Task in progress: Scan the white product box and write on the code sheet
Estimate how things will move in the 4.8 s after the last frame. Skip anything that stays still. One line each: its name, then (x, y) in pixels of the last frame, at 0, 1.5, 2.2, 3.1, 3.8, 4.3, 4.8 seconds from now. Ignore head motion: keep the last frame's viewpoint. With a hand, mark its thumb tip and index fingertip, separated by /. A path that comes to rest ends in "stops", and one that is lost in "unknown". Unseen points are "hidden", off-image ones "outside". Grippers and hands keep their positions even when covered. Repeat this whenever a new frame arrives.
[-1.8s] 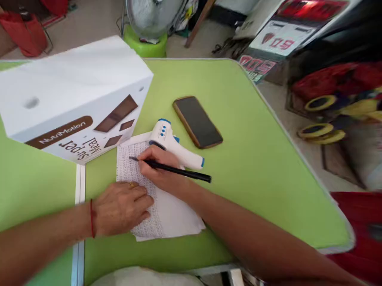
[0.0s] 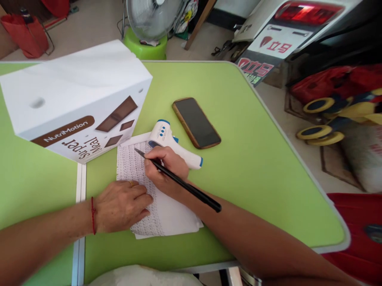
left hand: (151, 208)/(146, 205) (152, 229)/(153, 221) (153, 232)/(152, 224) stops
right hand: (148, 159)/(145, 159) (147, 170)/(145, 172) (149, 172)/(149, 171) (148, 168)/(147, 170) (148, 169)/(145, 171) (148, 169)/(147, 172) (150, 168)/(150, 171)

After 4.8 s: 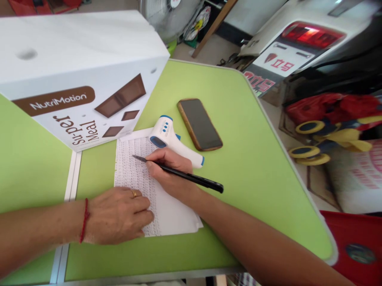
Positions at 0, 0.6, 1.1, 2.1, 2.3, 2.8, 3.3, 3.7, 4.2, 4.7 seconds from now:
white NutriMotion product box: (82, 82) (82, 82) (82, 82) (82, 82) (82, 82) (82, 82) (82, 82) (82, 82) (82, 82) (101, 101)
black pen: (178, 172) (177, 174) (175, 174) (177, 174) (175, 175) (178, 175) (178, 175) (156, 186) (143, 190) (143, 190)
white and blue infrared thermometer: (173, 141) (173, 141) (173, 141) (173, 141) (173, 141) (173, 141) (173, 141) (173, 141) (162, 133) (162, 133)
left hand: (146, 229)/(142, 222) (146, 229)/(142, 221) (144, 230)/(142, 220) (144, 229)/(143, 220) (143, 229)/(142, 220) (143, 230)/(143, 220) (144, 229)/(142, 220) (147, 229)/(144, 221) (130, 187)/(130, 150) unknown
right hand: (149, 162)/(148, 165) (149, 163)/(149, 166) (146, 164)/(145, 167) (148, 164)/(146, 167) (148, 165)/(147, 168) (149, 164)/(148, 167) (150, 165)/(148, 168) (145, 169)/(134, 169) (156, 150)/(155, 131) (167, 145)/(168, 135)

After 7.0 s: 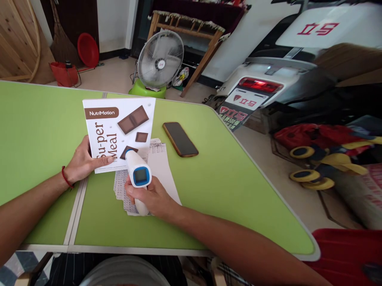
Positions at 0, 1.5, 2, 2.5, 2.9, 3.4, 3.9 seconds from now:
white NutriMotion product box: (118, 133) (102, 115) (101, 112) (101, 109) stops
black pen: (137, 180) (137, 180) (137, 180) (140, 178) (148, 155) (158, 169) (168, 170)
white and blue infrared thermometer: (138, 172) (160, 144) (154, 148) (156, 144) stops
left hand: (114, 159)/(104, 140) (109, 148)/(93, 127) unknown
right hand: (125, 190)/(130, 189) (149, 160)/(151, 155) (152, 157)/(157, 153) (137, 174)/(136, 165) (151, 154)/(142, 144) (144, 165)/(143, 158) (144, 163)/(144, 160)

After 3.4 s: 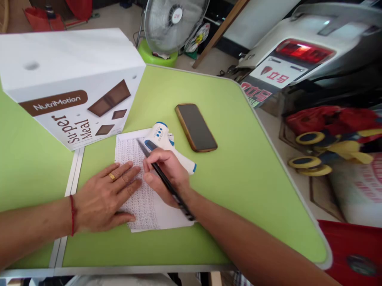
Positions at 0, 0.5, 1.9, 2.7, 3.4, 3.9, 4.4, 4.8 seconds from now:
black pen: (165, 180) (178, 178) (172, 175) (174, 174) (172, 175) (173, 175) (174, 177) (172, 175)
left hand: (137, 217)/(141, 181) (136, 211)/(140, 182) stops
right hand: (146, 173)/(146, 163) (146, 166)/(146, 162) stops

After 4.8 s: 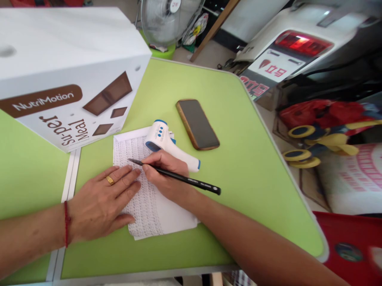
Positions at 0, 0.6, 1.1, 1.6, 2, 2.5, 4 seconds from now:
right hand: (145, 166)/(144, 168) (144, 168)/(143, 171) (146, 168)/(143, 172) (146, 168)/(145, 172) (148, 168)/(146, 173) (149, 168)/(149, 173) (142, 172)/(138, 174)

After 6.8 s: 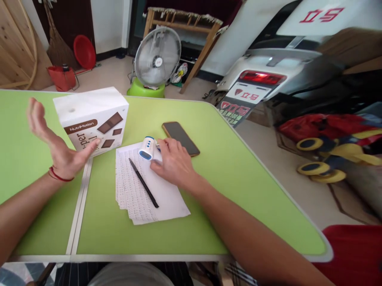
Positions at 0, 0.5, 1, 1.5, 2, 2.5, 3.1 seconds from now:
white NutriMotion product box: (94, 119) (99, 123) (106, 130) stops
white and blue infrared thermometer: (149, 149) (152, 141) (133, 171) (132, 168) stops
left hand: (103, 141)/(50, 102) (100, 150)/(85, 128) (105, 152)/(97, 137) (106, 156)/(99, 141) stops
right hand: (155, 159)/(156, 143) (151, 156)/(154, 142) (125, 188)/(127, 183) (123, 184)/(126, 181) stops

